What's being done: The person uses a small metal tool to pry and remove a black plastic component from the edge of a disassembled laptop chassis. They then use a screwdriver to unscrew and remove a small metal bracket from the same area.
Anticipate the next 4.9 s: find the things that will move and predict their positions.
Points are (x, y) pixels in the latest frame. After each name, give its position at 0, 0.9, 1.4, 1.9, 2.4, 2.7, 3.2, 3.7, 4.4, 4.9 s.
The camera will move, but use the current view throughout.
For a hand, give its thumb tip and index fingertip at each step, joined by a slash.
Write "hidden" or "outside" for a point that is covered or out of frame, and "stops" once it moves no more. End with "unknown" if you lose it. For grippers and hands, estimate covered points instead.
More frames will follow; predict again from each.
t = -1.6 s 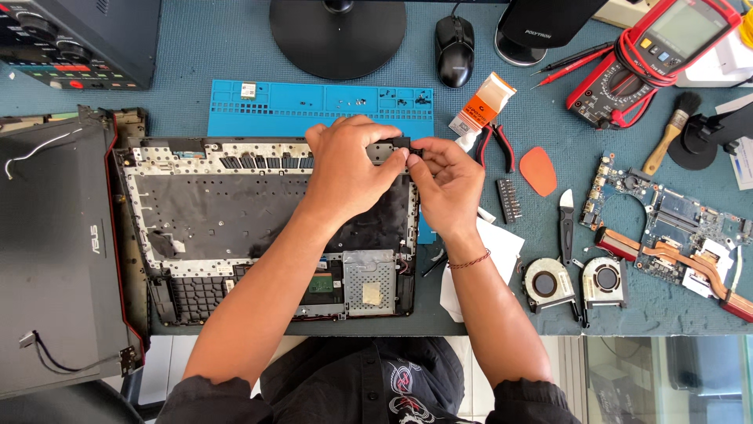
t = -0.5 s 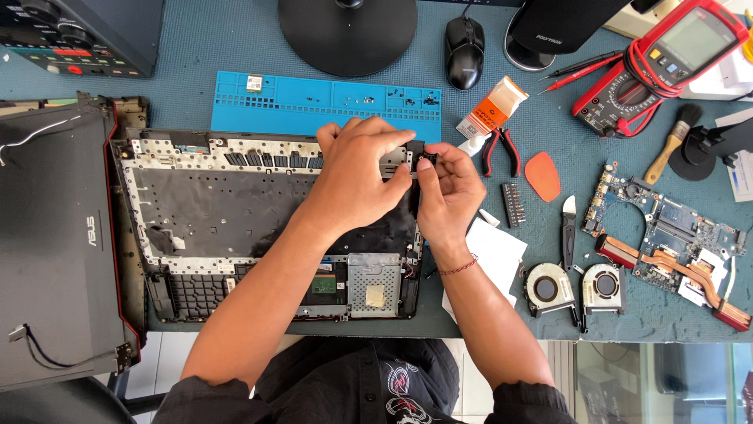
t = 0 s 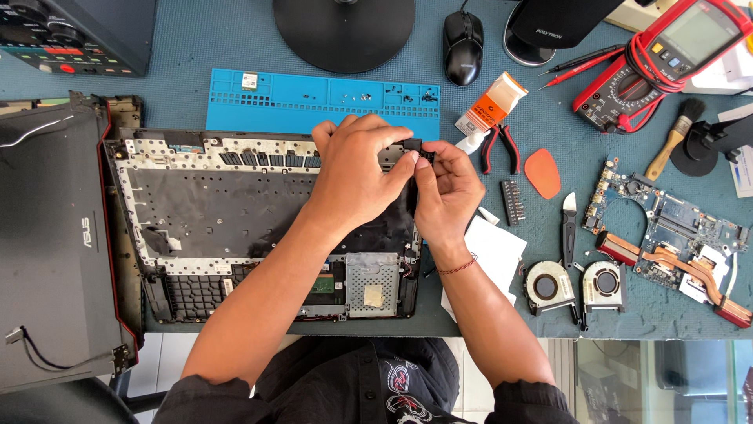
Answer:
left hand: (415, 158)/(412, 138) (416, 156)/(413, 139) (407, 149)/(413, 138) (407, 175)/(411, 141) (408, 174)/(413, 140) (409, 176)/(412, 142) (407, 173)/(411, 142) (400, 165)/(401, 140) (387, 168)/(384, 148) (386, 180)/(382, 152)
right hand: (427, 158)/(431, 145) (426, 157)/(428, 147) (425, 161)/(424, 145) (426, 161)/(428, 147) (425, 160)/(430, 150) (426, 162)/(431, 151) (425, 163)/(430, 143) (440, 144)/(414, 139) (426, 182)/(436, 177) (424, 183)/(433, 170)

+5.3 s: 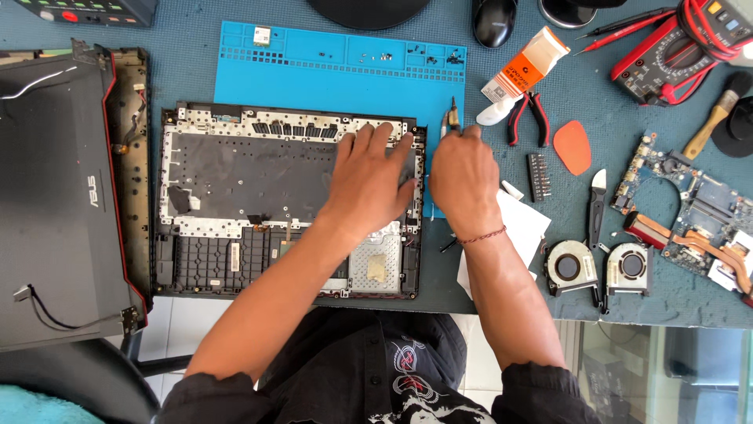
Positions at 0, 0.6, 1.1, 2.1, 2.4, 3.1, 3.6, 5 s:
silver precision craft knife: (438, 174) (443, 180) (430, 96) (408, 102) (420, 93) (418, 90) (425, 86) (423, 93)
right hand: (446, 159)/(455, 151) (441, 148)/(439, 163) (436, 111)/(443, 93) (426, 111)/(427, 96) (433, 106)/(435, 90) (430, 104)/(434, 90) (428, 101)/(434, 91) (426, 105)/(429, 100)

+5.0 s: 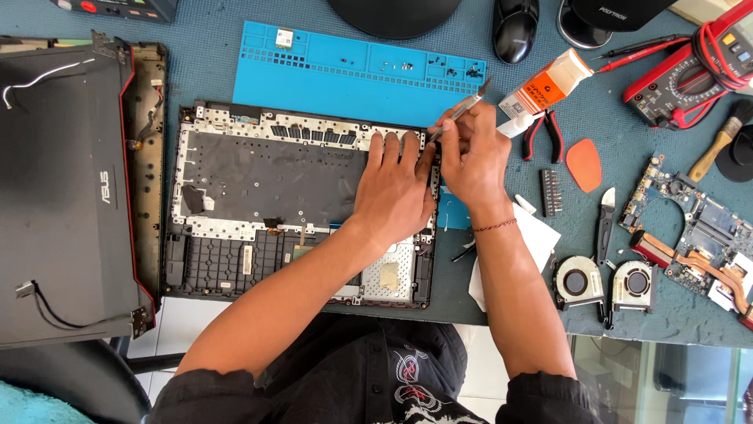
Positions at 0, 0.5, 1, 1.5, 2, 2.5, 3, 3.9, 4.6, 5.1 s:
black laptop keyboard chassis: (302, 205) (302, 206) (305, 209) (313, 209) (319, 211) (319, 211) (313, 211) (313, 205) (311, 205) (324, 205)
silver precision craft knife: (461, 110) (449, 101) (484, 111) (475, 159) (482, 155) (528, 212) (534, 217) (552, 232) stops
left hand: (428, 186)/(429, 147) (428, 187)/(428, 147) (429, 190)/(430, 146) (417, 179)/(420, 142) (284, 179)/(263, 153) (416, 225)/(414, 227) (426, 153)/(418, 123) (468, 161)/(484, 122) (471, 162)/(488, 136) (483, 144)/(487, 130)
right hand: (452, 119)/(455, 114) (440, 115)/(444, 114) (461, 114)/(466, 110) (465, 177)/(467, 168) (466, 169)/(468, 162) (513, 212)/(517, 212) (471, 153)/(471, 148) (481, 150)/(488, 139) (485, 150)/(493, 139) (487, 150)/(488, 135)

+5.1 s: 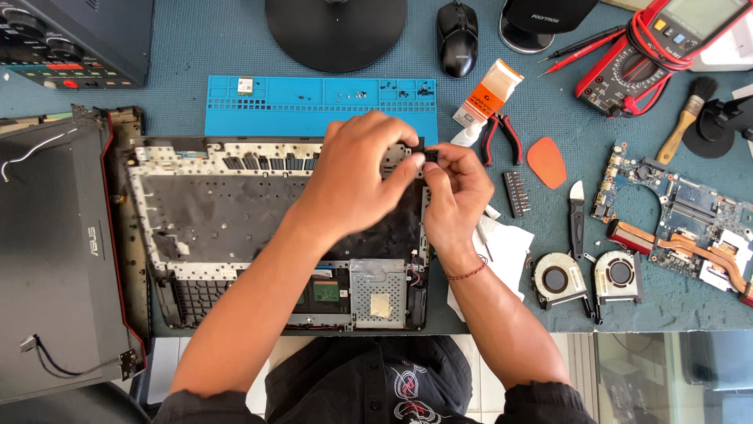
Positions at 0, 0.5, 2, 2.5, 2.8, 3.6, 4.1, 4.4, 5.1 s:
black laptop keyboard chassis: (280, 234) (298, 238) (264, 249) (254, 251) (255, 253) (256, 249) (258, 251) (264, 252) (268, 253)
left hand: (416, 159)/(418, 146) (405, 153)/(409, 144) (406, 338)/(419, 324) (406, 340)/(414, 330) (402, 340)/(411, 332) (400, 337)/(396, 340) (396, 340)/(402, 337) (395, 339)/(401, 337) (396, 332)/(400, 333)
right hand: (432, 162)/(430, 149) (426, 157)/(420, 148) (416, 159)/(410, 166) (413, 183)/(406, 185) stops

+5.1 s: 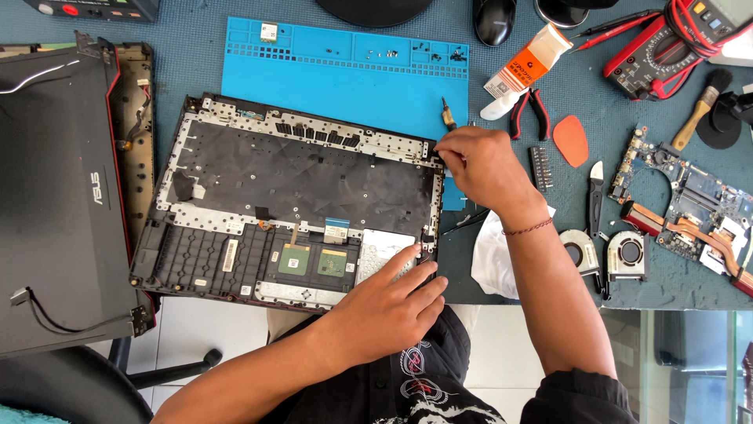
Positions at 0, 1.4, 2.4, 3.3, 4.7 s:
black laptop keyboard chassis: (298, 208) (312, 199) stops
left hand: (432, 295)/(434, 297) (432, 137)/(430, 117) (438, 142)/(436, 131) (434, 137)/(439, 129) (427, 145)/(432, 127)
right hand: (444, 147)/(442, 156) (453, 139)/(450, 135) (462, 152)/(476, 155) (448, 139)/(446, 138) (452, 148)/(456, 130)

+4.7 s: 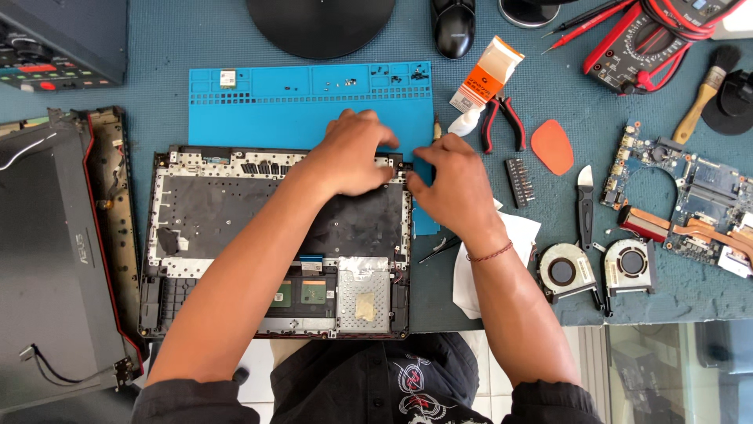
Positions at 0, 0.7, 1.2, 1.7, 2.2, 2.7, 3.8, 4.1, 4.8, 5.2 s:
black laptop keyboard chassis: (278, 241) (280, 244) (280, 239) (272, 233) stops
left hand: (388, 172)/(393, 151) (393, 182)/(387, 159) (394, 169)/(392, 138) (409, 172)/(409, 134) (412, 181)/(414, 141) (413, 180)/(413, 155) (414, 179)/(415, 155) stops
right hand: (414, 172)/(417, 153) (415, 170)/(417, 165) (417, 158)/(418, 145) (426, 158)/(430, 145) stops

